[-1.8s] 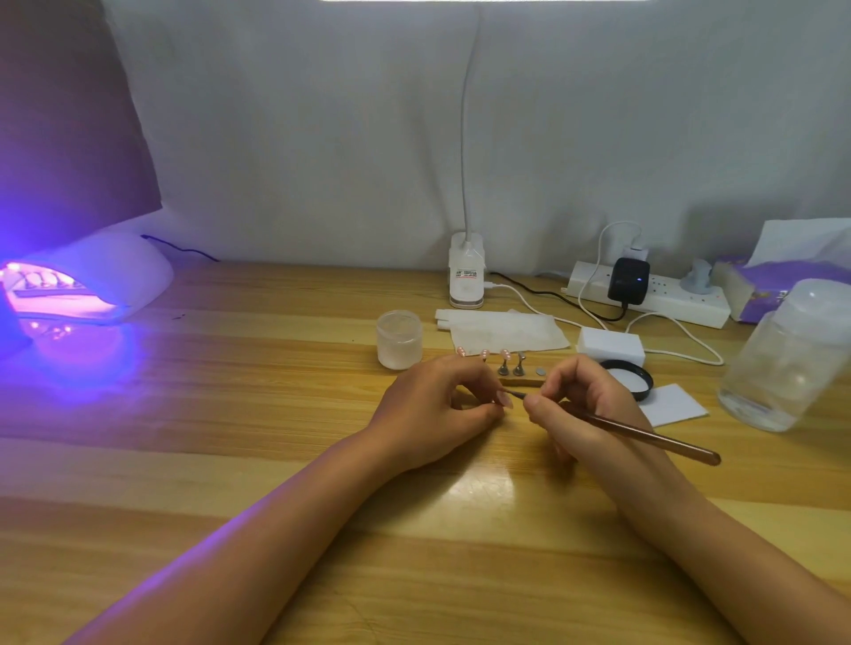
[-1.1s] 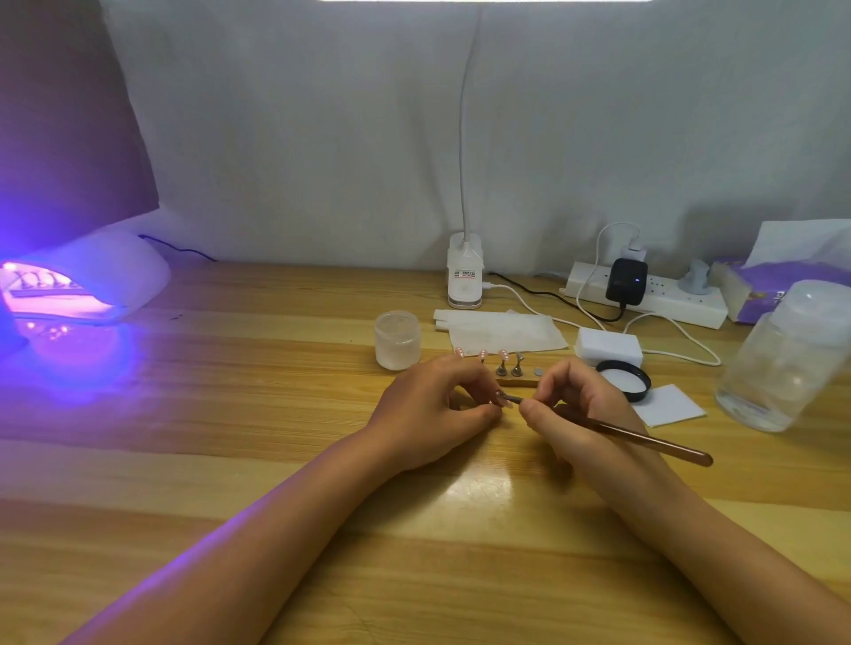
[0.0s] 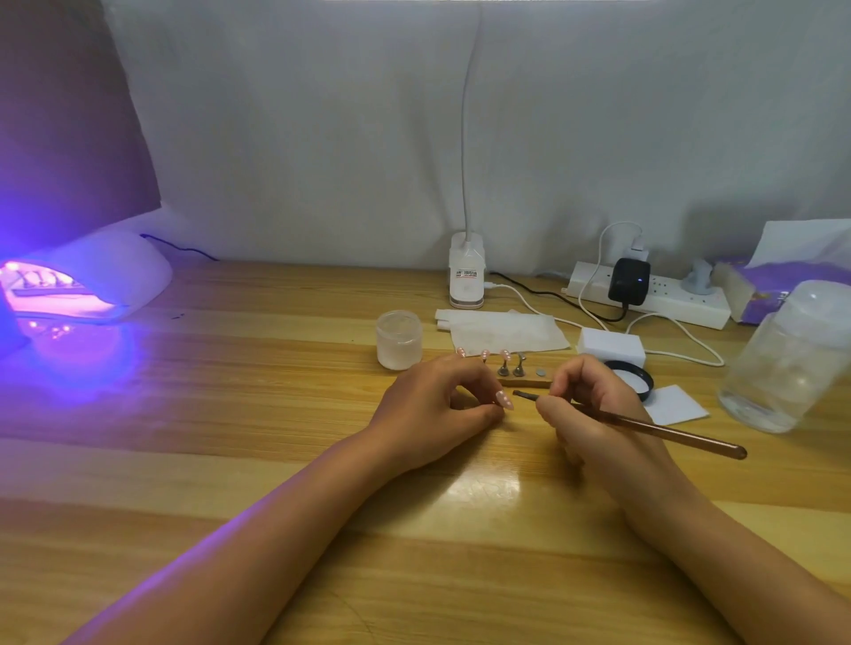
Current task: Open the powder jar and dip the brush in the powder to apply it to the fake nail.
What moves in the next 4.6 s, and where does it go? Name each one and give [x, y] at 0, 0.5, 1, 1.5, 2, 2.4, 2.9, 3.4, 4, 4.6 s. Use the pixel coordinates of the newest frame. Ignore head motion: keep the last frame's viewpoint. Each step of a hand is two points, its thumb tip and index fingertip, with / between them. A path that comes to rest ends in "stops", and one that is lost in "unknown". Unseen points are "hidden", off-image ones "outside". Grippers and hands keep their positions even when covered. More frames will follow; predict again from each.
rose-gold nail brush: [630, 424] [618, 433] [617, 433] [615, 433] [610, 427] [631, 427] [613, 433] [613, 425] [616, 430] [620, 430]
right hand: [531, 399]/[540, 395] [522, 417]/[533, 410] [515, 414]/[534, 410] [518, 414]/[532, 409] [517, 400]/[532, 395] [529, 406]/[542, 405] [516, 413]/[533, 407] [519, 396]/[531, 395] [520, 403]/[533, 404] [523, 409]/[534, 412]

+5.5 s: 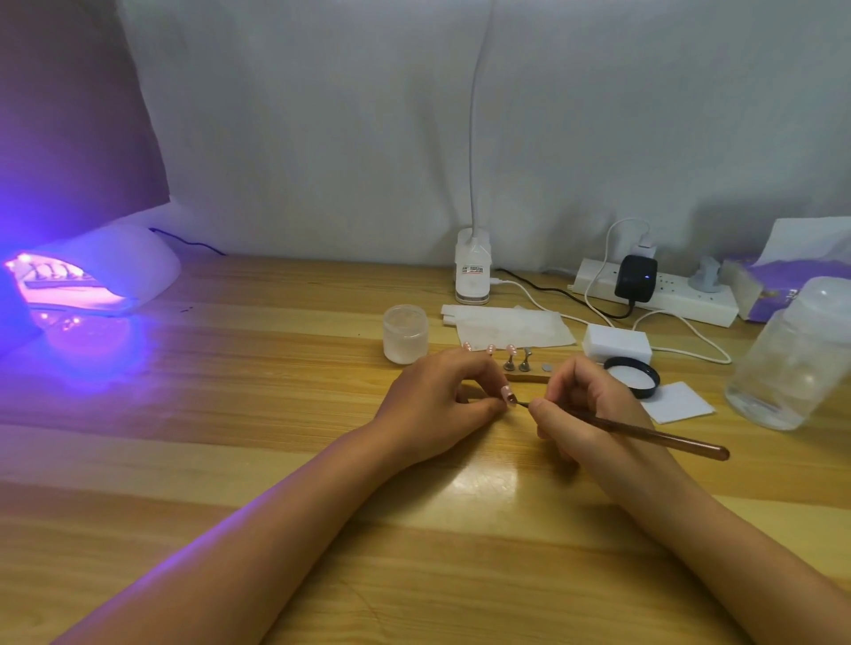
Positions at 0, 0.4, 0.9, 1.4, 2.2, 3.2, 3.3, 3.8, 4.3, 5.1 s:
rose-gold nail brush: [620, 427] [619, 421] [648, 407] [625, 409] [626, 409] [639, 409] [626, 410] [638, 412] [641, 412] [656, 412]
right hand: [524, 405]/[537, 403] [528, 388]/[538, 388] [549, 377]/[561, 387] [537, 377]/[548, 394] [537, 378]/[548, 393] [546, 373]/[556, 388] [537, 375]/[547, 389] [544, 375]/[555, 385] [545, 377]/[555, 387] [575, 348]/[557, 363]

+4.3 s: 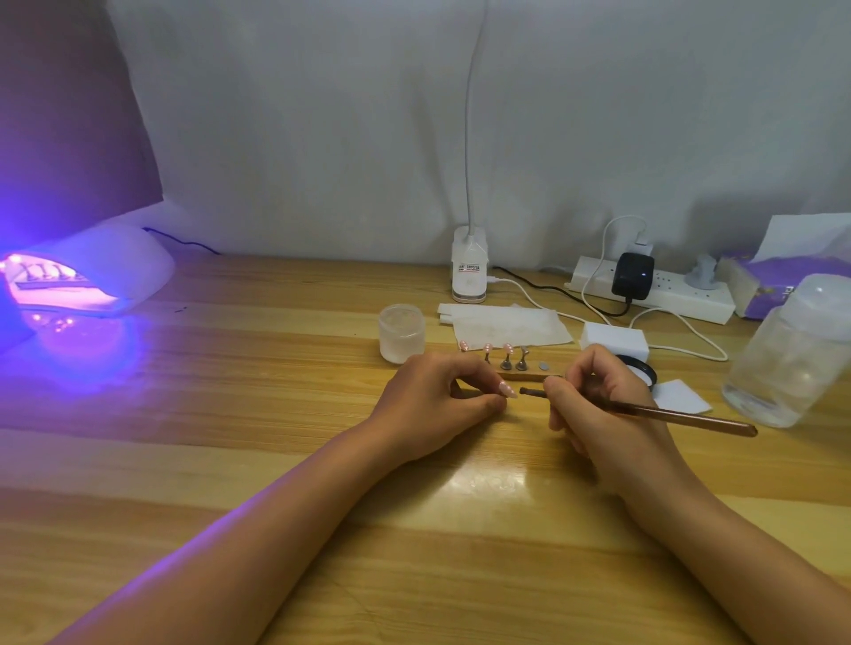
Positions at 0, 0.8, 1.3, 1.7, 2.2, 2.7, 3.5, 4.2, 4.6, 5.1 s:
rose-gold nail brush: [638, 411] [653, 410] [582, 417] [584, 418] [602, 414] [619, 403] [612, 411] [630, 397] [625, 400] [621, 400]
pink fake nail on metal stand: [505, 390] [507, 381] [515, 389] [519, 383] [525, 384] [531, 377] [536, 383] [570, 362] [566, 367] [567, 374]
pink fake nail on metal stand: [507, 359] [507, 359] [507, 359] [507, 359] [507, 359] [507, 359] [507, 359] [507, 359] [515, 370] [523, 380]
left hand: [504, 400]/[513, 390] [504, 390]/[511, 384] [517, 399]/[510, 368] [518, 396]/[507, 354] [531, 394]/[516, 317] [538, 389]/[520, 317] [532, 398]/[521, 315] [488, 375]/[464, 320] [482, 385]/[481, 353] [484, 393]/[492, 366]
right hand: [542, 376]/[552, 386] [572, 347]/[554, 362] [509, 401]/[525, 353] [516, 404]/[528, 361] [526, 393]/[539, 357] [534, 383]/[545, 345] [531, 387]/[550, 352] [557, 365]/[585, 333] [560, 370]/[586, 340] [560, 374]/[581, 345]

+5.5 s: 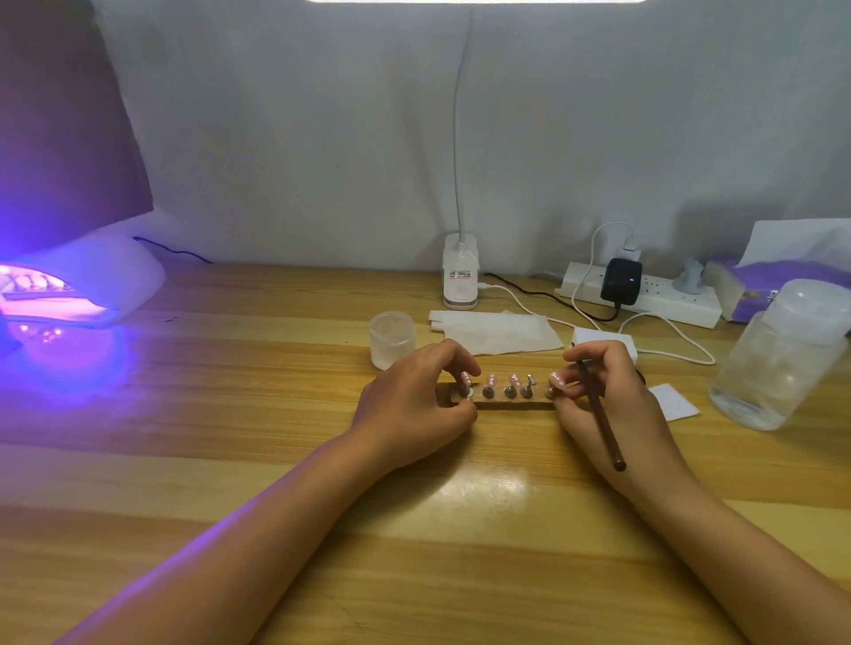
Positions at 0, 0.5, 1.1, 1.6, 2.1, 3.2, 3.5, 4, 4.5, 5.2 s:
rose-gold nail brush: [597, 407] [562, 419] [549, 436] [542, 442] [547, 443] [615, 421] [624, 414] [601, 421] [604, 427] [609, 426]
pink fake nail on metal stand: [555, 384] [551, 393] [555, 392] hidden hidden [532, 363] stops
pink fake nail on metal stand: [512, 386] [515, 392] [519, 397] [512, 405] [507, 405] [494, 399] stops
wooden nail stand holder: [501, 398] [503, 400] [505, 403] [492, 381] hidden [495, 378] stops
left hand: [472, 398]/[482, 372] [476, 403]/[484, 369] [485, 403]/[482, 360] [466, 373]/[448, 335] [507, 413]/[503, 390] [492, 404]/[496, 397] stops
right hand: [554, 394]/[565, 354] [525, 410]/[532, 353] [523, 416]/[519, 371] [508, 420]/[509, 376] [501, 420]/[511, 372] [541, 362]/[547, 356] [537, 376]/[541, 391] [515, 390]/[528, 391] [514, 405]/[528, 406] [516, 408]/[528, 406]

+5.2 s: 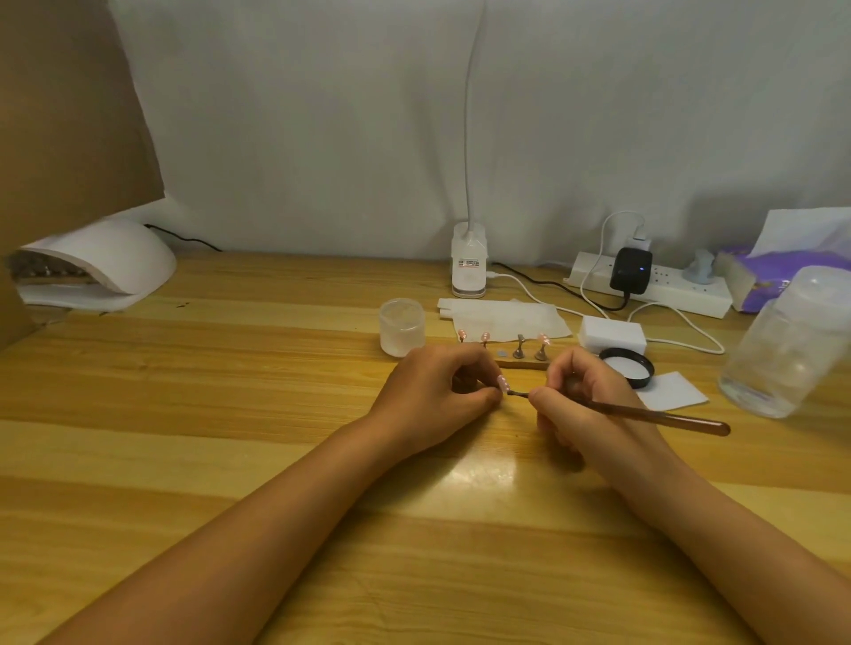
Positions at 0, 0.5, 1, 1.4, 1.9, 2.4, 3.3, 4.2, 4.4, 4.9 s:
rose-gold nail brush: [618, 411] [607, 412] [606, 412] [618, 412] [617, 413] [612, 414] [611, 393] stops
right hand: [526, 393]/[537, 391] [516, 386]/[529, 381] [518, 377]/[530, 376] [525, 381]/[536, 381] [523, 384]/[535, 382] [520, 394]/[533, 392] [529, 371]/[537, 379] stops

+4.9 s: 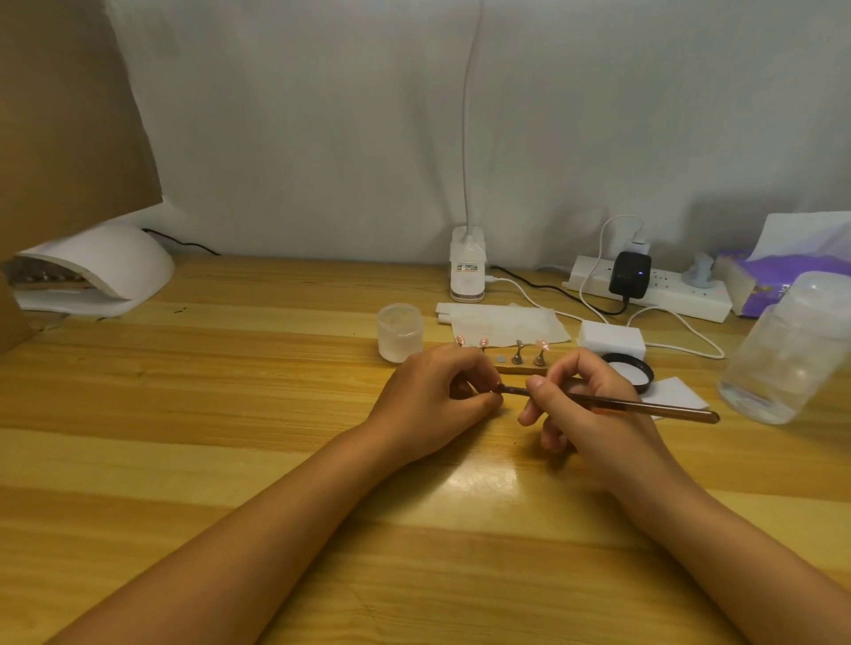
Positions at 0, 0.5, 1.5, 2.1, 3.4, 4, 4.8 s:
rose-gold nail brush: [608, 403] [612, 403] [612, 411] [616, 418] [614, 412] [606, 413] [593, 406]
left hand: [501, 397]/[501, 388] [501, 395]/[501, 386] [497, 395]/[502, 384] [500, 395]/[503, 387] [501, 390]/[499, 383] [500, 390]/[492, 382] [446, 349]/[425, 315]
right hand: [528, 377]/[536, 385] [532, 373]/[539, 382] [528, 380]/[538, 379] [524, 399]/[537, 393] [528, 380]/[539, 379] [526, 375]/[539, 373] [529, 379]/[536, 361]

